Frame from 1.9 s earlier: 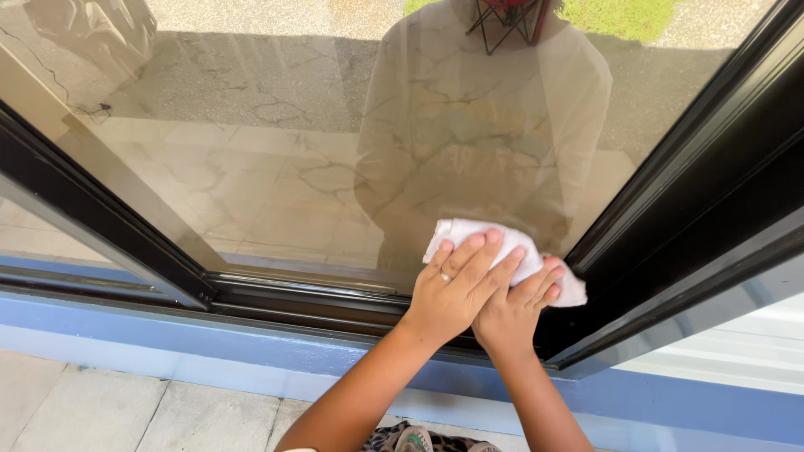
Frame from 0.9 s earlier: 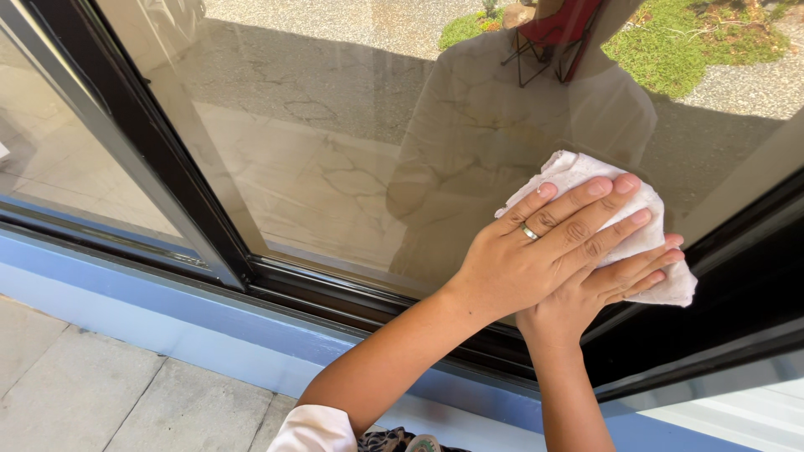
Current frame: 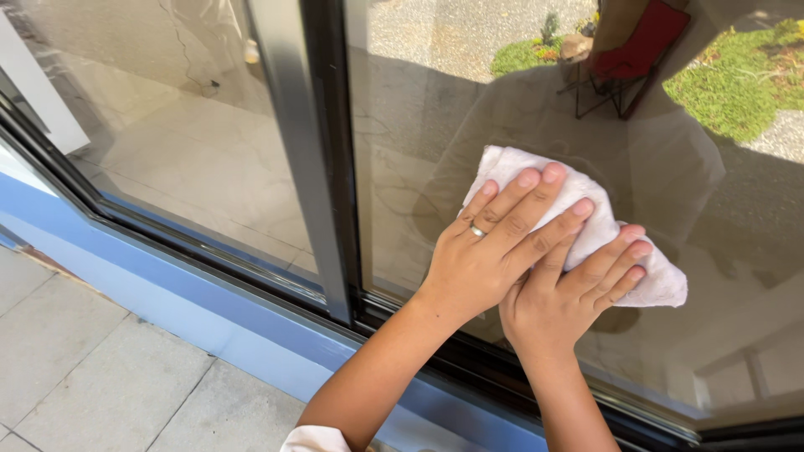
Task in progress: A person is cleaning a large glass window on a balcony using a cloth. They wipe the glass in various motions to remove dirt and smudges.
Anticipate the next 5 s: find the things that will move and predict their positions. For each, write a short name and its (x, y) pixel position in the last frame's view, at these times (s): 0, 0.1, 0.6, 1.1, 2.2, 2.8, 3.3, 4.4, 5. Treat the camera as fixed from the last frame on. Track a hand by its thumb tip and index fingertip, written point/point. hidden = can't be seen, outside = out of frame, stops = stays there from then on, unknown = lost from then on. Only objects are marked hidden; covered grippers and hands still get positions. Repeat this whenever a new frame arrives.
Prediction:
white cleaning cloth: (572, 226) (534, 211) (446, 206) (453, 187) (502, 155) (718, 208) outside outside (781, 105)
left hand: (557, 237)/(584, 212) (510, 223)/(532, 194) (411, 221)/(420, 190) (415, 203)/(425, 168) (453, 182)/(471, 135) (651, 235)/(693, 186) outside outside (739, 128)/outside
right hand: (535, 249)/(587, 220) (494, 247)/(542, 205) (417, 247)/(438, 205) (425, 220)/(442, 179) (472, 207)/(488, 150) (659, 265)/(694, 203) outside outside (702, 105)/outside

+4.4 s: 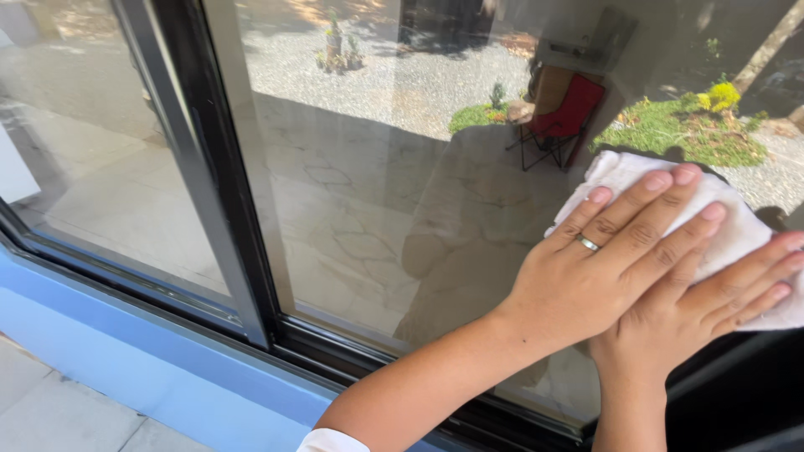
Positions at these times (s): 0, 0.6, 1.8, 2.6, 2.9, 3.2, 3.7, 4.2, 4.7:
white cleaning cloth: (697, 232) (502, 136) (306, 90) (349, 58) (404, 65) (558, 80) (767, 140) (737, 213) outside
left hand: (677, 252)/(719, 211) (480, 152)/(493, 103) (278, 126)/(278, 77) (316, 101)/(320, 41) (368, 111)/(376, 51) (508, 124)/(526, 59) (723, 169)/(760, 107) (703, 232)/(741, 184) (797, 131)/outside
right hand: (647, 232)/(728, 220) (476, 140)/(521, 115) (274, 145)/(292, 79) (323, 122)/(346, 50) (380, 136)/(401, 63) (517, 160)/(551, 76) (710, 195)/(777, 125) (692, 253)/(745, 200) (754, 175)/outside

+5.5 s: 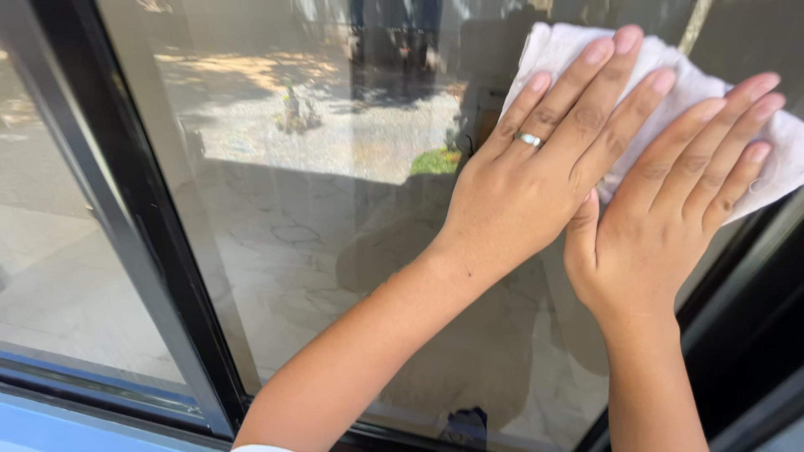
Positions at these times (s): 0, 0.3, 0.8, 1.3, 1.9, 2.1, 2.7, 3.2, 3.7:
white cleaning cloth: (660, 116) (567, 97) (433, 86) (265, 84) (167, 84) (180, 55) (217, 30) (372, 19) (633, 38)
left hand: (593, 122)/(659, 76) (597, 135)/(605, 73) (477, 109)/(464, 17) (261, 105)/(240, 21) (195, 179)/(140, 108) (244, 135)/(160, 53) (253, 82)/(203, 7) (413, 69)/outside (685, 98)/outside
right hand: (589, 187)/(712, 118) (540, 131)/(617, 80) (421, 136)/(465, 60) (237, 121)/(252, 43) (156, 157)/(148, 68) (156, 115)/(155, 36) (213, 74)/(211, 0) (364, 62)/outside (594, 78)/outside

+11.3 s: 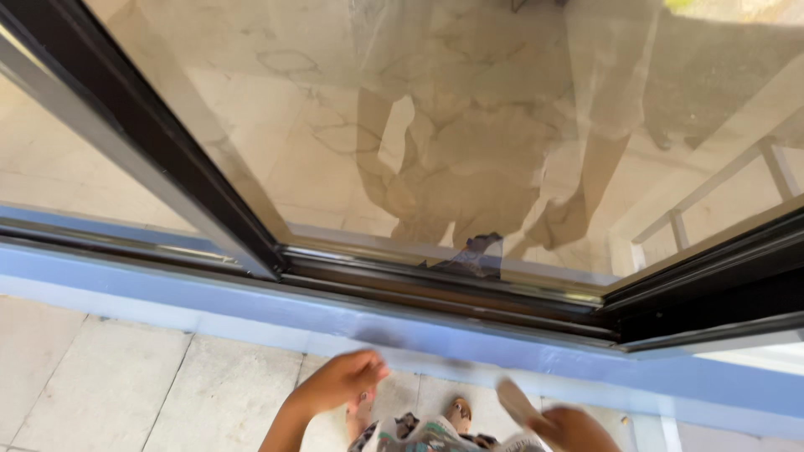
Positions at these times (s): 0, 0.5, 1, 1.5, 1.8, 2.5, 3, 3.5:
white cleaning cloth: (519, 406) (343, 330) (311, 304) (340, 269) (342, 264) (343, 261) (347, 264) (403, 268)
left hand: (388, 375)/(378, 391) (323, 338)/(329, 340) (288, 306)/(305, 295) (296, 277)/(302, 274) (319, 292)/(306, 267) (322, 276)/(316, 264) (332, 275)/(331, 270) (390, 280)/(393, 278)
right hand: (529, 427)/(538, 444) (369, 343)/(367, 330) (348, 343)/(355, 336) (395, 287)/(397, 281) (351, 282)/(356, 276) (338, 281)/(345, 271) (355, 280)/(361, 274) (422, 282)/(417, 283)

